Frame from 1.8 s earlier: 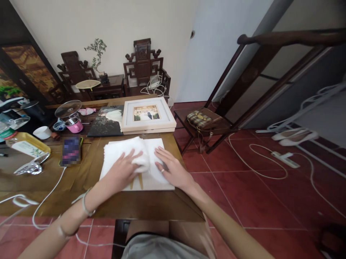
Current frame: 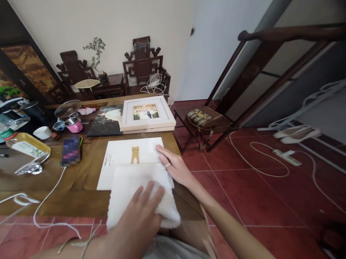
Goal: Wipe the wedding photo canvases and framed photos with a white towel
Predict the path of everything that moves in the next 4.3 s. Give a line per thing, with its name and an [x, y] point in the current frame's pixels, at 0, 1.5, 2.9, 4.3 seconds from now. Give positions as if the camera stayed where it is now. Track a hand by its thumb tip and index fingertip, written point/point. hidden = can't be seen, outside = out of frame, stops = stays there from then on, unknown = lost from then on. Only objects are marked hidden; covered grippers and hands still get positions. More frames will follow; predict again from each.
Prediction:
white towel: [142, 195] [132, 181] [129, 157] [112, 146]
left hand: [165, 223]/[161, 218] [147, 197]/[148, 197] [131, 171]/[145, 170] [115, 160]/[126, 159]
right hand: [161, 155]/[155, 146] [158, 161]/[151, 152] stops

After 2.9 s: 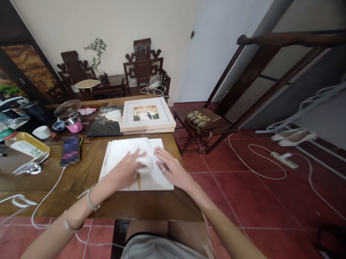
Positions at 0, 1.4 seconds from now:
white towel: [129, 158] [112, 147]
left hand: [131, 172]/[145, 171] [114, 160]/[125, 160]

